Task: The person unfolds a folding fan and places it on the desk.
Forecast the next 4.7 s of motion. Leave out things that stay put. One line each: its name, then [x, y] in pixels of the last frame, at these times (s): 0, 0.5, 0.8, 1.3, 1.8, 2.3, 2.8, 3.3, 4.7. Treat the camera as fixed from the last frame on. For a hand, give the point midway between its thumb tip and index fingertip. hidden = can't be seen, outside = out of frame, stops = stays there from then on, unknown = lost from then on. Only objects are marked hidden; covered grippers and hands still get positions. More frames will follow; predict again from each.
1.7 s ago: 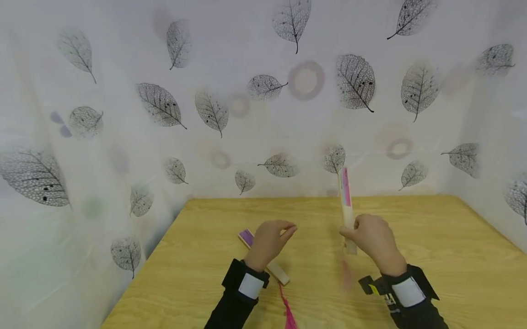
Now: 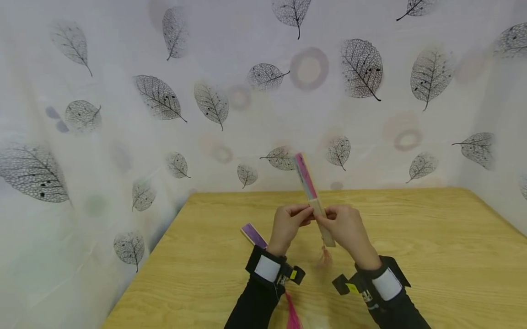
pink and white folding fan: [314, 199] [311, 195] [311, 195] [310, 193] [310, 192] [311, 191] [312, 190] [312, 189] [313, 183]
left hand: [313, 208] [309, 206] [308, 206] [307, 206] [306, 204] [307, 205] [305, 203] stops

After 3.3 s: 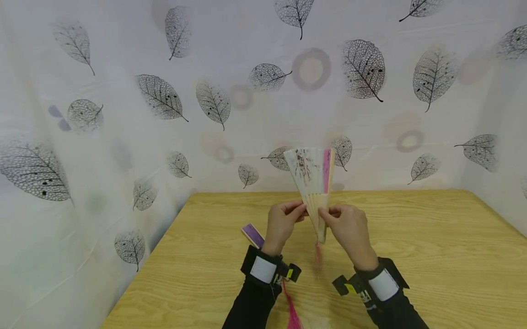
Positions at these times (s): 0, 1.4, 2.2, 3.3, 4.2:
pink and white folding fan: [314, 189] [315, 184] [316, 182] stops

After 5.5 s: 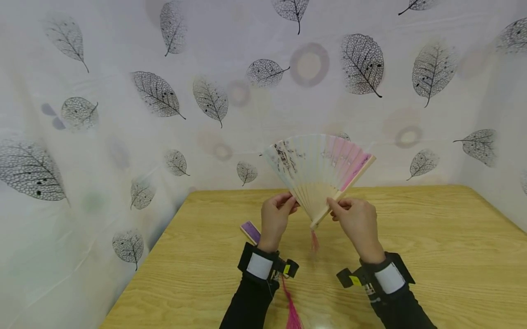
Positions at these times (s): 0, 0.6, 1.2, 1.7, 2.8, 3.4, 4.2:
pink and white folding fan: [317, 175] [317, 174] [317, 171] [317, 170] [315, 167] stops
left hand: [296, 196] [295, 195] [292, 194] [292, 193] [288, 192] [286, 191] [283, 189]

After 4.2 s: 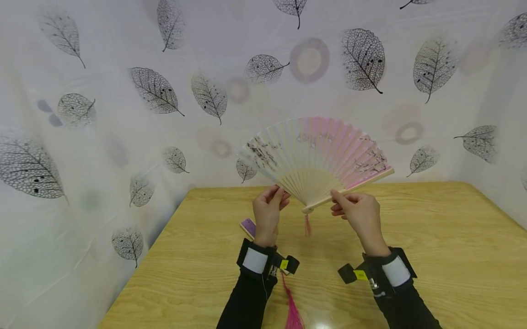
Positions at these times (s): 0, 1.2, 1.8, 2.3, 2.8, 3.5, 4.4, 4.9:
pink and white folding fan: [313, 161] [310, 157] [308, 155] [308, 154] [308, 152] [306, 149] [375, 186] [393, 208]
left hand: [283, 187] [279, 185] [275, 184] [273, 184] [273, 184] [269, 183] [346, 210] [370, 225]
right hand: [332, 197] [334, 193] [335, 192] [335, 191] [336, 190] [340, 187] [423, 197] [439, 222]

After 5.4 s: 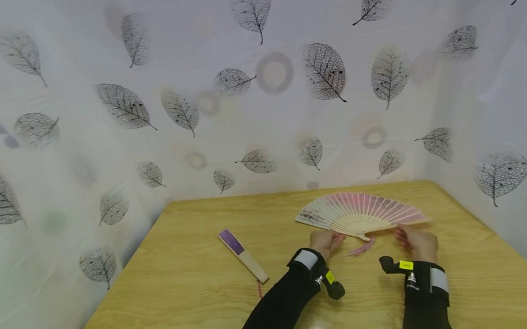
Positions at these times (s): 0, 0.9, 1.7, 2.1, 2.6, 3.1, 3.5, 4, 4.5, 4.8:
pink and white folding fan: [361, 213] [348, 214] stops
purple folding fan: [244, 256] [244, 256] [242, 240] [259, 192] [263, 189] [266, 190] [272, 193] stops
left hand: [339, 233] [225, 191] [221, 192] [247, 199] [263, 199] [267, 199] stops
right hand: [400, 227] [256, 254] [256, 261] [264, 217] [271, 214] [271, 207] [276, 212] stops

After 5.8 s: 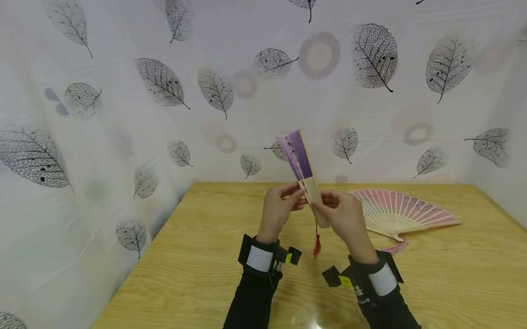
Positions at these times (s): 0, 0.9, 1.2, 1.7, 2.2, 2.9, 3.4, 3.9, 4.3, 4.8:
right hand: [315, 198] [318, 195] [320, 195] [321, 195] [323, 194] [325, 193] [326, 192] [328, 192] stops

